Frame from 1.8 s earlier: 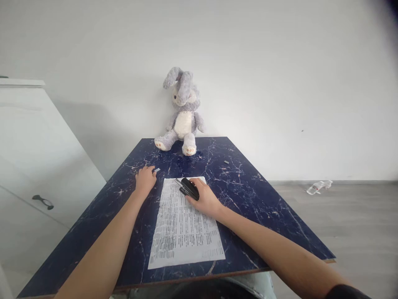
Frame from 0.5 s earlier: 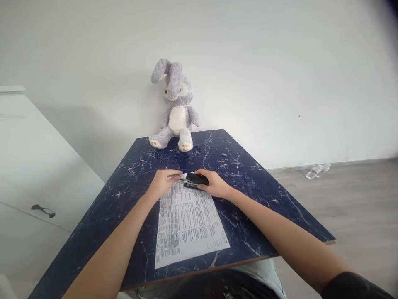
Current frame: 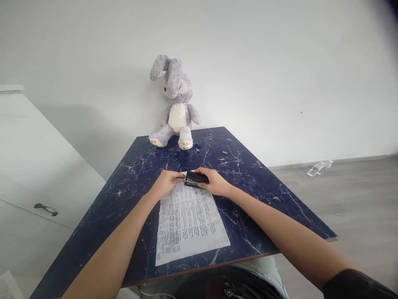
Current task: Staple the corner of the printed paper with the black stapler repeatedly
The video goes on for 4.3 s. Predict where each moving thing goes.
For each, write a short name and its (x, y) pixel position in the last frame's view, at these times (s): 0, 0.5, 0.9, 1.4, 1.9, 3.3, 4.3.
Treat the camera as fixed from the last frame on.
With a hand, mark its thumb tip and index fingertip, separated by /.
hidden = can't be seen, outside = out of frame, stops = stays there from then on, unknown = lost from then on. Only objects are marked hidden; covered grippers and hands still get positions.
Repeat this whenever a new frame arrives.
black stapler: (197, 179) (197, 179) (197, 179) (197, 179) (196, 179) (196, 180) (178, 193)
left hand: (183, 179)/(187, 177) (183, 180)/(188, 179) (180, 173)/(185, 174) (182, 173)/(182, 174) (171, 163)/(175, 163) (184, 180)/(185, 180) (151, 158)/(158, 161)
right hand: (200, 184)/(194, 176) (200, 184)/(193, 176) (200, 185)/(194, 176) (200, 184)/(194, 176) (200, 184)/(193, 176) (201, 185)/(193, 176) (180, 198)/(174, 188)

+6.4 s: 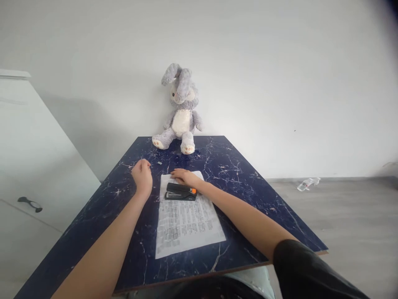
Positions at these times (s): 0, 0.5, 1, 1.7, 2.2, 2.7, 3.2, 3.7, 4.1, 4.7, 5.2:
black stapler: (181, 192) (203, 193) (199, 192) (194, 190) (195, 181) (200, 180) (202, 180) (202, 184) stops
printed paper sheet: (187, 213) (214, 214) (209, 212) stops
silver staple strip: hidden hidden hidden hidden hidden hidden hidden hidden (206, 170) (222, 168) (222, 167)
left hand: (150, 162)/(153, 168) (192, 194)/(196, 186) (180, 178)/(189, 176) (177, 167)/(183, 170) (186, 175)/(187, 174) (182, 171)/(182, 169) (185, 170)/(183, 168) (196, 178)/(196, 178) (188, 173)/(190, 172) (165, 172)/(163, 165) (165, 171)/(164, 166)
right hand: (176, 179)/(170, 181) (201, 177)/(196, 176) (215, 195)/(203, 189) (201, 194)/(190, 187) (202, 183)/(191, 181) (203, 185)/(204, 182) (203, 185)/(204, 183) (201, 185)/(197, 175) (208, 173)/(205, 170) (224, 166)/(224, 164) (227, 162)/(223, 166)

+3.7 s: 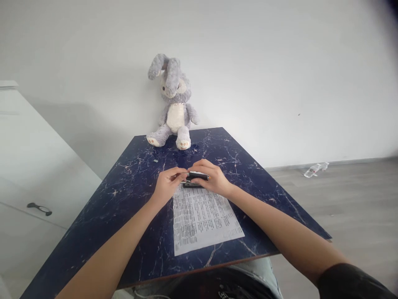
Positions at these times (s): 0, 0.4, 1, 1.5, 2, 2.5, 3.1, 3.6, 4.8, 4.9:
silver staple strip: hidden (197, 165) (218, 161) (218, 160) (217, 156) (209, 161) (189, 173) (187, 174) (219, 160) (219, 160)
short silver staple strip: hidden hidden hidden hidden hidden (158, 166) (185, 173) (184, 175) (176, 170) (178, 174)
left hand: (187, 174)/(188, 174) (179, 169)/(182, 168) (160, 169)/(159, 163) (160, 169)/(160, 163) (157, 169)/(161, 168) (159, 165)/(161, 163) (188, 177)/(188, 173) (185, 177)/(188, 174) (173, 172)/(177, 172) (176, 175)/(179, 176)
right hand: (193, 181)/(188, 171) (201, 168)/(197, 165) (220, 159)/(221, 157) (223, 155)/(220, 159) (221, 158)/(216, 156) (219, 161)/(213, 158) (191, 174)/(191, 174) (189, 176)/(188, 174) (198, 173)/(195, 167) (193, 183)/(189, 174)

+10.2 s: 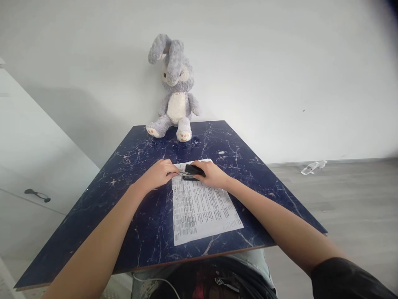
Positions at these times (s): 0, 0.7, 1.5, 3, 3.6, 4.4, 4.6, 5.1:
black stapler: (195, 172) (194, 174) (218, 161) (207, 161) (194, 171) (234, 175) (209, 176) (163, 181)
printed paper sheet: (202, 199) (202, 199) (195, 194) (195, 197) (194, 201) (235, 196) (209, 201) (162, 208)
left hand: (177, 174)/(180, 176) (181, 172)/(183, 172) (178, 172)/(182, 165) (179, 172)/(184, 167) (173, 163)/(177, 162) (166, 156)/(172, 157) (150, 148)/(157, 150) (126, 146)/(134, 148)
right hand: (195, 176)/(190, 169) (191, 178)/(187, 171) (217, 165)/(214, 160) (204, 169)/(206, 167) (191, 168)/(193, 165) (218, 158)/(214, 152) (194, 160)/(190, 154) (154, 166)/(152, 158)

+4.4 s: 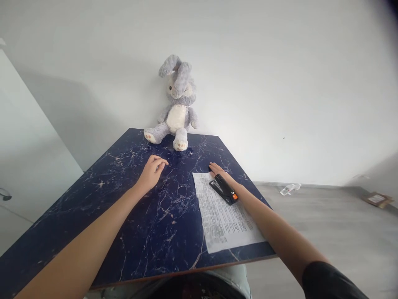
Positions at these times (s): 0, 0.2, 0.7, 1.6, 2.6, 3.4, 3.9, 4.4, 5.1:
black stapler: (224, 189) (201, 188) (154, 188) (189, 190) (187, 183) (192, 179) (188, 184) stops
printed paper sheet: (224, 210) (198, 213) (149, 217) (187, 213) stops
silver staple strip: (215, 166) (215, 166) (215, 166) (215, 166) (215, 166) (215, 166) (215, 166) (194, 166) (168, 167)
left hand: (164, 163)/(168, 165) (150, 154)/(156, 156) (126, 148)/(134, 151) (175, 199)/(182, 179) (168, 167)/(173, 161) (154, 158)/(158, 159) (194, 185)/(194, 172) (153, 164)/(155, 161) (164, 166)/(164, 170)
right hand: (211, 171)/(208, 165) (188, 170)/(185, 163) (149, 171)/(147, 162) (196, 196)/(186, 185) (191, 190)/(185, 182) (193, 184)/(193, 181) (189, 186)/(184, 182) (220, 170)/(220, 170) (194, 177)/(191, 169)

